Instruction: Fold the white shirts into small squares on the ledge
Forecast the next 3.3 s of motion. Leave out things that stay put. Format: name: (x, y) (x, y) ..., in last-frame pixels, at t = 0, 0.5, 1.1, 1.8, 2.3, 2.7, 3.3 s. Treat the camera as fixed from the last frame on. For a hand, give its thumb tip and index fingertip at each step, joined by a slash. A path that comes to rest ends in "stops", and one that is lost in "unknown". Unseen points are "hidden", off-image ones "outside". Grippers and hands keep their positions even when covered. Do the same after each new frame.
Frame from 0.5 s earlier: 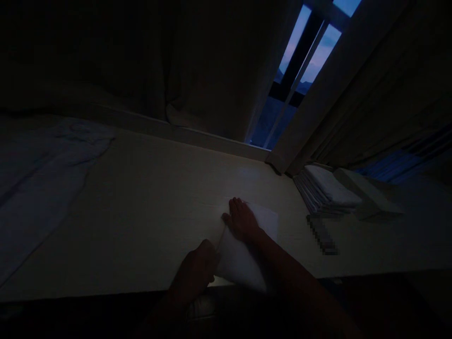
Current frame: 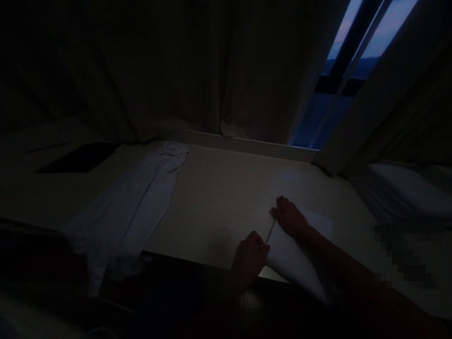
folded white shirt: (300, 249) (287, 231) (280, 238) (290, 233) (290, 229) (294, 238) (287, 237)
left hand: (264, 245)/(261, 245) (278, 254)/(280, 232) (281, 257)/(272, 232) (275, 259)/(281, 239) (279, 260)/(283, 238) (262, 235)/(260, 217) (291, 271)/(285, 240)
right hand: (274, 207)/(278, 198) (257, 243)/(257, 221) (288, 216)/(285, 202) (286, 239)/(292, 221) (315, 250)/(317, 232) (308, 276)/(311, 267) (264, 231)/(261, 218)

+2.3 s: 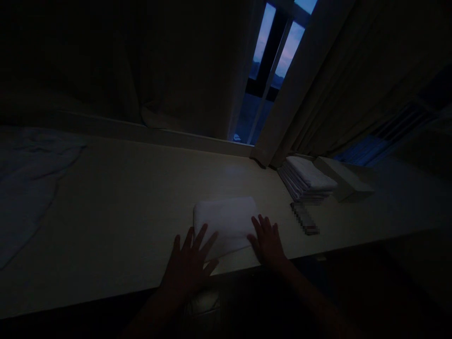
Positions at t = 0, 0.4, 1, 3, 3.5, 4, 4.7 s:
folded white shirt: (227, 224) (229, 232) (223, 233) (225, 224) (224, 229) (226, 225) (233, 231)
left hand: (215, 259)/(218, 235) (196, 238)/(193, 219) (226, 265)/(221, 236) (191, 215)/(181, 207) (216, 242)/(213, 218) (211, 243)/(201, 221) (225, 269)/(230, 265)
right hand: (249, 237)/(251, 220) (241, 264)/(245, 254) (198, 233)/(195, 220) (254, 225)/(255, 229) (243, 228)/(246, 210) (234, 231)/(241, 213) (250, 218)/(253, 211)

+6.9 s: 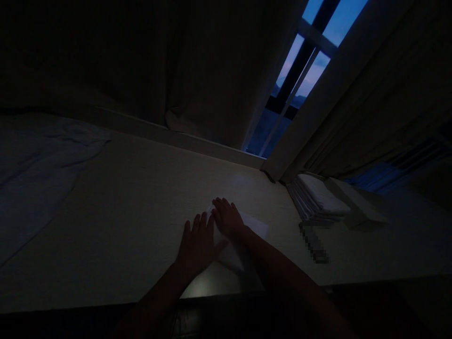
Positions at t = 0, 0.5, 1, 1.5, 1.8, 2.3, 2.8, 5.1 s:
folded white shirt: (233, 236) (230, 232) (225, 234) (230, 238) (229, 244) (222, 250) (224, 241) (226, 248)
left hand: (226, 241)/(213, 217) (217, 226)/(205, 206) (203, 268)/(214, 250) (202, 282)/(212, 263) (224, 248)/(216, 230) (226, 226)/(218, 211) (230, 217)/(223, 202) (196, 277)/(199, 271)
right hand: (214, 211)/(213, 202) (258, 234)/(263, 228) (263, 249)/(263, 243) (268, 252)/(264, 252) (263, 246)/(263, 233) (232, 221)/(232, 209) (235, 213)/(238, 202) (207, 220)/(209, 205)

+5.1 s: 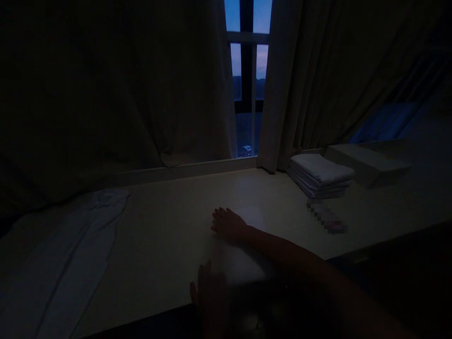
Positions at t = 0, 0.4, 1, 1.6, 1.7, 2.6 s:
folded white shirt: (240, 246) (239, 250) (247, 240) stops
left hand: (218, 276)/(221, 271) (233, 226)/(233, 213) (259, 225)/(263, 215) (259, 222)/(257, 211) (247, 229)/(247, 216) (233, 272)/(228, 255)
right hand: (213, 228)/(213, 215) (224, 224)/(223, 217) (262, 221)/(257, 210) (284, 283)/(275, 260) (266, 288)/(259, 261) (297, 263)/(292, 243)

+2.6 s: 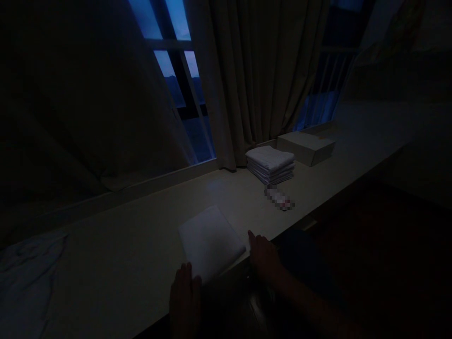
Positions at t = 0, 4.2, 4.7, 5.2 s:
folded white shirt: (211, 241) hidden (269, 155) (269, 155)
left hand: (197, 279)/(192, 265) (68, 311)/(48, 315) unknown

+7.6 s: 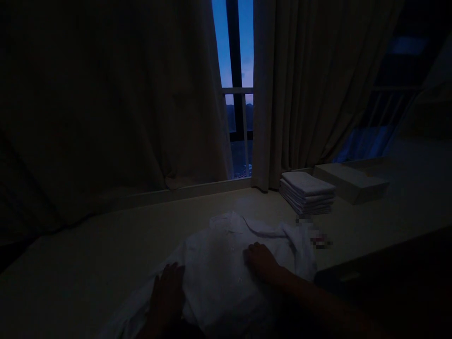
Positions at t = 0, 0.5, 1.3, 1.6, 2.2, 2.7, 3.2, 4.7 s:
white long-sleeved collared shirt: (227, 273) (232, 272) (228, 274) (227, 274) (228, 274) (235, 270) (235, 267) (232, 267)
left hand: (179, 286)/(185, 269) (234, 288)/(232, 272) (232, 288)/(234, 275) (232, 287)/(232, 275) (235, 289)/(231, 280) (215, 251)/(214, 246) (216, 228)/(214, 232) (220, 222)/(220, 221)
right hand: (249, 260)/(246, 256) (245, 260)/(243, 259) (238, 267)/(237, 270) (241, 253)/(235, 248) (246, 252)/(245, 244) (254, 231)/(256, 225) (242, 231)/(242, 230) (234, 220)/(233, 213)

